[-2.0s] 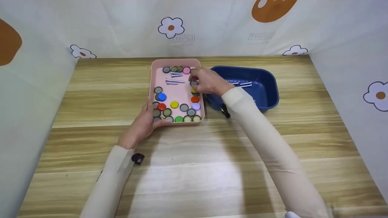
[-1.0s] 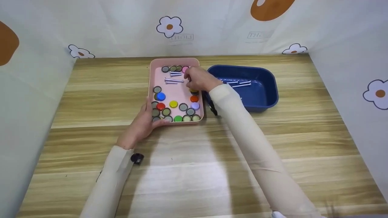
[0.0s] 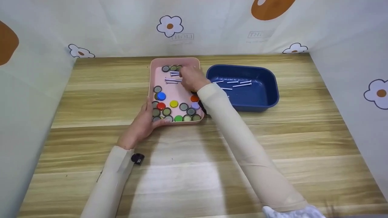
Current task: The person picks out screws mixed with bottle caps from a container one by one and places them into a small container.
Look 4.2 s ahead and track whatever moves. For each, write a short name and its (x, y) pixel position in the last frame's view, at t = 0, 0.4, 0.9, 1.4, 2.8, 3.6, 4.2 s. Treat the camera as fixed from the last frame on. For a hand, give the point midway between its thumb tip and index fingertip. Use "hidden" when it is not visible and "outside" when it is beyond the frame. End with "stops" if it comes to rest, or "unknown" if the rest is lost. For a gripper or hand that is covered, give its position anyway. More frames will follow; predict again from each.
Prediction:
long silver screw: (174, 79) (174, 79) (174, 79) (174, 79) (179, 74) (193, 67) (211, 70)
right hand: (179, 81) (179, 78) (178, 78) (178, 79) (182, 74) (200, 67) (219, 72)

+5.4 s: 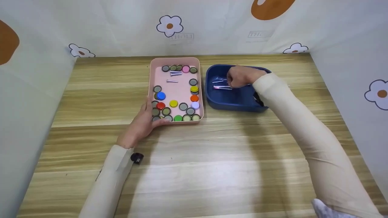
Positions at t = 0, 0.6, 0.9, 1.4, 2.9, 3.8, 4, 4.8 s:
right hand: (230, 86) (229, 92) (228, 94) (227, 93) (208, 81) (193, 83) (189, 84) (178, 84)

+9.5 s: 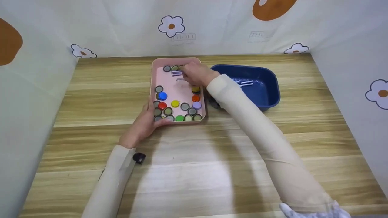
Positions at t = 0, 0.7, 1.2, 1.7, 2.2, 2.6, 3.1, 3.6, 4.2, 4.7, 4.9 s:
short silver screw: (181, 79) (192, 79) (203, 78) (213, 77) (225, 82) (234, 87) (239, 91) (241, 92) (241, 92) (241, 96) (241, 96)
right hand: (181, 80) (193, 81) (205, 82) (217, 80) (229, 85) (236, 89) (241, 92) (244, 94) (243, 93) (237, 90) (235, 90)

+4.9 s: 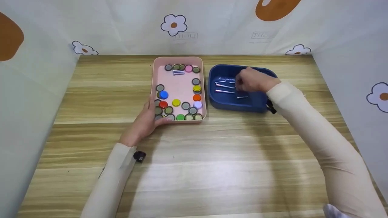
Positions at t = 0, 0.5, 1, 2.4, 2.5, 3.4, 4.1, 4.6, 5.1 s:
right hand: (236, 90) (227, 89) (219, 88) (196, 79) (195, 78) (184, 72) (177, 69) stops

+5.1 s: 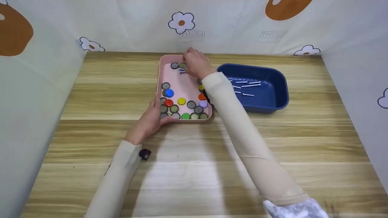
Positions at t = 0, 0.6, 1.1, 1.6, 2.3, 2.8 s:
right hand: (181, 67) (182, 70) (186, 72) (188, 73) stops

